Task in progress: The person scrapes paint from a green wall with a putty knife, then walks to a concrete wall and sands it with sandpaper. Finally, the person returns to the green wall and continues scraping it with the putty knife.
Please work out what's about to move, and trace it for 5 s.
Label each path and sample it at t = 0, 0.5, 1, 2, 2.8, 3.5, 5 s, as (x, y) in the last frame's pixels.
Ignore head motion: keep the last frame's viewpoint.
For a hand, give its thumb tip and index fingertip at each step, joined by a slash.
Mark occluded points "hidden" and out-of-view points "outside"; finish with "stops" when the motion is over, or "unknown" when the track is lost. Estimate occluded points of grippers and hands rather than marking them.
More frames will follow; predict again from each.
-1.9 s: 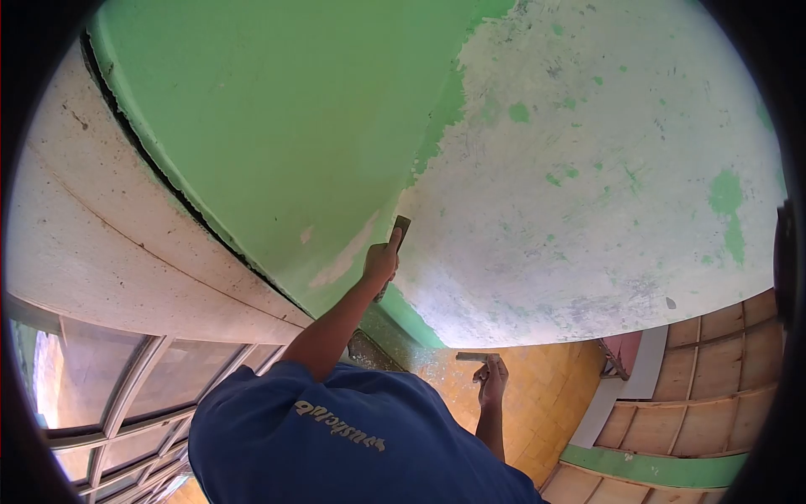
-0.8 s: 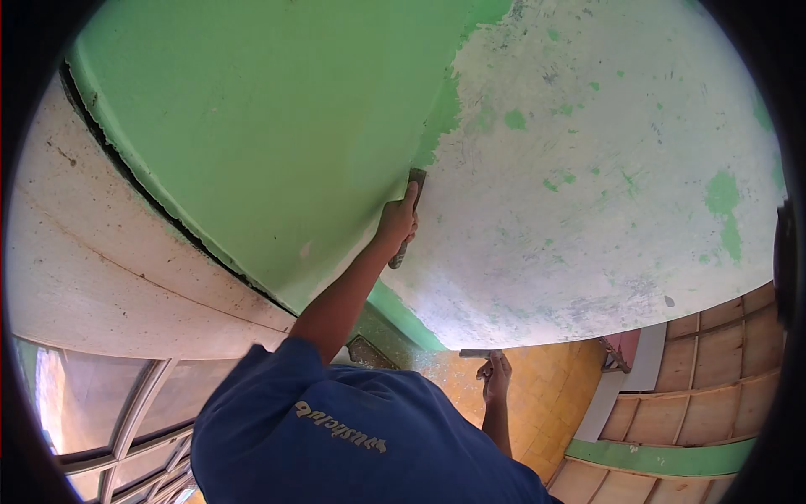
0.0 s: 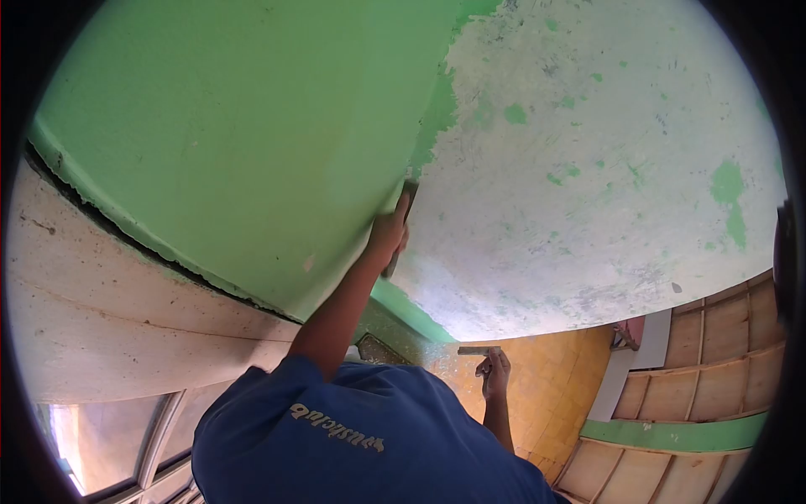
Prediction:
putty knife: (401, 227) (413, 230) (405, 231) (401, 245) (404, 252) (403, 233) (405, 239)
folded gray sandpaper: (477, 350) (462, 353) (460, 348) (494, 355) (505, 359) (508, 361) (507, 369)
left hand: (407, 198)/(398, 236) (417, 196)/(415, 232) (408, 197)/(407, 233) (407, 211)/(402, 246) (411, 220)/(406, 253) (405, 201)/(402, 236) (410, 207)/(405, 244)
right hand: (494, 349)/(488, 356) (479, 352)/(472, 357) (477, 347)/(469, 353) (508, 352)/(502, 357) (521, 356)/(513, 362) (522, 359)/(516, 366) (523, 369)/(514, 375)

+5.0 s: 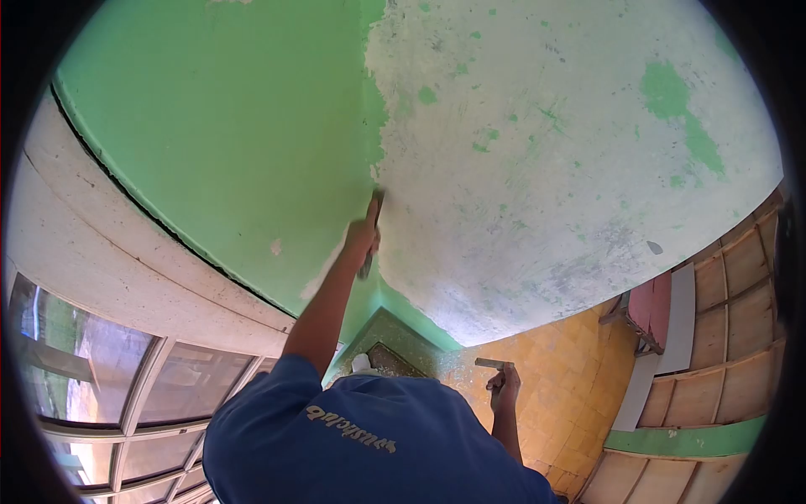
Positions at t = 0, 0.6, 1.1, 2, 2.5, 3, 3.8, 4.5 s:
putty knife: (371, 231) (368, 229) (371, 235) (561, 356) (589, 331) (577, 321) (615, 280) (642, 210)
folded gray sandpaper: (492, 364) (507, 370) (516, 372) (561, 387) (562, 427) (562, 450) (622, 319) (648, 212)
left hand: (374, 201)/(373, 235) (372, 196)/(370, 230) (372, 202)/(370, 238) (571, 347)/(544, 367) (601, 314)/(586, 335) (586, 307)/(575, 326) (620, 279)/(617, 284) (646, 207)/(645, 210)
right hand: (509, 364)/(501, 371) (522, 370)/(514, 375) (531, 374)/(521, 378) (573, 388)/(567, 394) (572, 430)/(567, 430) (570, 456)/(565, 455) (627, 318)/(624, 321) (648, 205)/(650, 211)

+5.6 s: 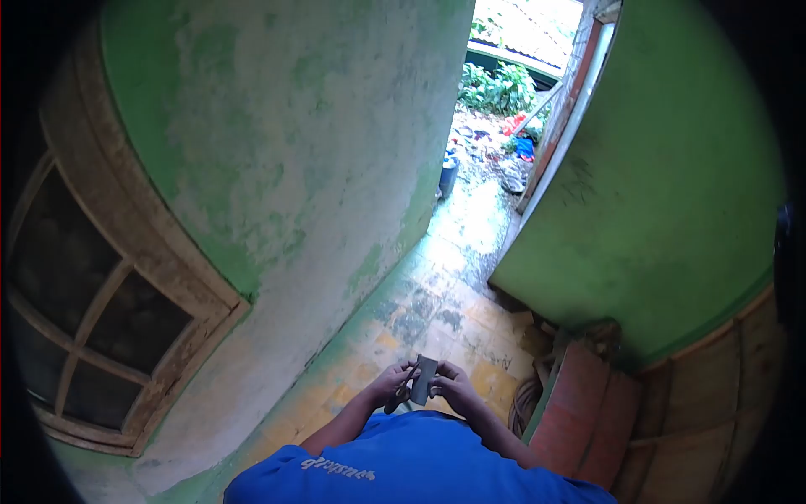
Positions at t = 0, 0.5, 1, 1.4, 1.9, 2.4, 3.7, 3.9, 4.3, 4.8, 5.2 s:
putty knife: (401, 394) (449, 255) (461, 199) (457, 178) (473, 146) (472, 142) (470, 164) (468, 167) (465, 176) (452, 166) (455, 166)
folded gray sandpaper: (423, 379) (467, 255) (473, 190) (468, 178) (479, 144) (473, 134) (451, 78) (449, 77) (442, 79) (433, 82) (432, 82)
left hand: (419, 368)/(422, 367) (465, 247)/(466, 249) (473, 186)/(472, 189) (465, 176)/(463, 179) (478, 141)/(476, 143) (468, 133)/(469, 136) (453, 68)/(447, 74) (450, 67)/(443, 74) (443, 69)/(435, 75) (435, 67)/(427, 74) (434, 67)/(424, 73)
right hand: (432, 380)/(427, 370) (477, 261)/(475, 253) (484, 188)/(482, 185) (475, 175)/(473, 174) (485, 144)/(485, 143) (480, 133)/(481, 137) (470, 161)/(474, 170) (467, 164)/(469, 172) (462, 168)/(466, 184) (447, 158)/(452, 171) (451, 159)/(456, 172)

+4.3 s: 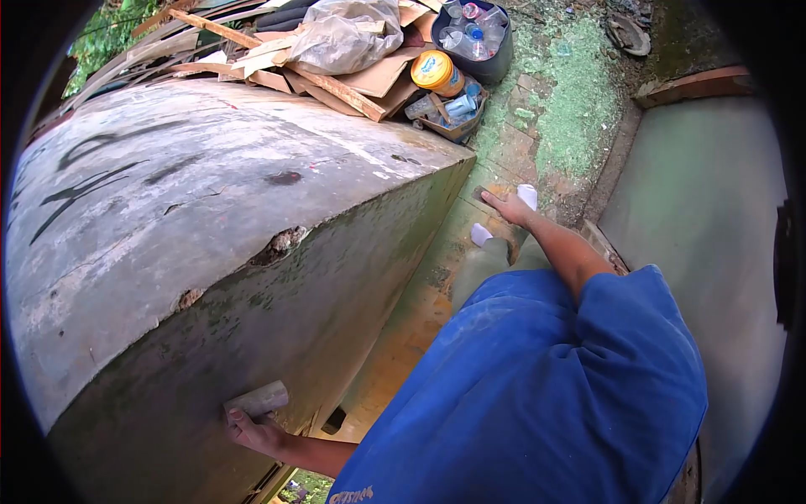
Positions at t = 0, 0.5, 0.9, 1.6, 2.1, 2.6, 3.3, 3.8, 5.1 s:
putty knife: (495, 204) (460, 191) (466, 195) (467, 192) (470, 193) (461, 198) (449, 188) (457, 197) (404, 217)
right hand: (485, 195)/(500, 213) (445, 182)/(465, 197) (452, 186)/(473, 199) (456, 186)/(476, 199) (458, 186)/(483, 200) (448, 191)/(473, 207) (437, 182)/(464, 197) (447, 192)/(472, 209) (384, 225)/(418, 233)

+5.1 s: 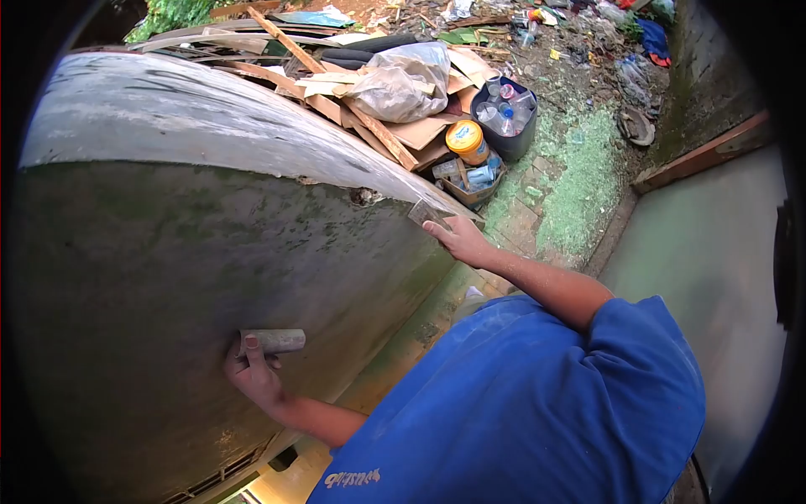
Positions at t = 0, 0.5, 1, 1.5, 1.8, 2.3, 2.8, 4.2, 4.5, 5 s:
putty knife: (441, 226) (426, 238) (412, 317) (355, 401) (349, 423) (352, 438) (348, 464) (295, 488) (245, 489) outside
folded gray sandpaper: (272, 340) (267, 351) (337, 348) (379, 392) (372, 411) hidden hidden (325, 495) (315, 484) (288, 478)
left hand: (244, 336)/(257, 338) (254, 339)/(264, 346) (340, 356)/(339, 338) (391, 399)/(377, 375) (377, 414)/(355, 394) (378, 425)/(371, 419) (371, 463)/(368, 454) (321, 494)/(323, 493) (313, 483)/(314, 482) (285, 476)/(287, 476)
right hand: (427, 225)/(447, 244) (410, 235)/(432, 253) (397, 309)/(407, 317) (347, 404)/(361, 401) (343, 426)/(354, 421) (366, 445)/(358, 437) (356, 469)/(357, 464) (295, 487)/(291, 483) (242, 489)/(239, 485) outside

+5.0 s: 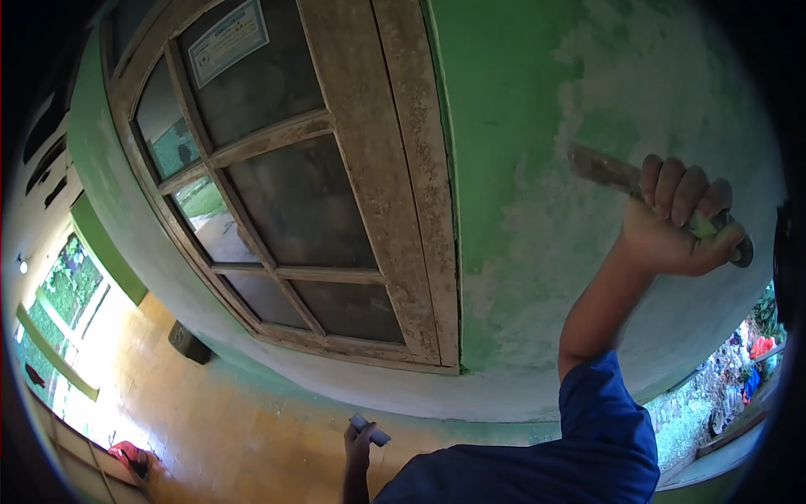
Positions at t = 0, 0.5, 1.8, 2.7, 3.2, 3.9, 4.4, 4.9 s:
putty knife: (657, 199) (647, 163) (683, 153) (684, 107) (685, 99) (662, 74) (656, 72) hidden
left hand: (373, 424)/(370, 425) (365, 426)/(363, 428) (364, 425)/(366, 428) (369, 418)/(366, 424) (375, 418)/(371, 422) (381, 422)/(380, 427) (370, 449)/(369, 441) unknown
right hand: (741, 240)/(704, 220) (700, 154)/(675, 167) (725, 141)/(709, 162) (724, 91)/(715, 117) (721, 79)/(709, 103) (701, 42)/(696, 71) (697, 40)/(693, 69) unknown

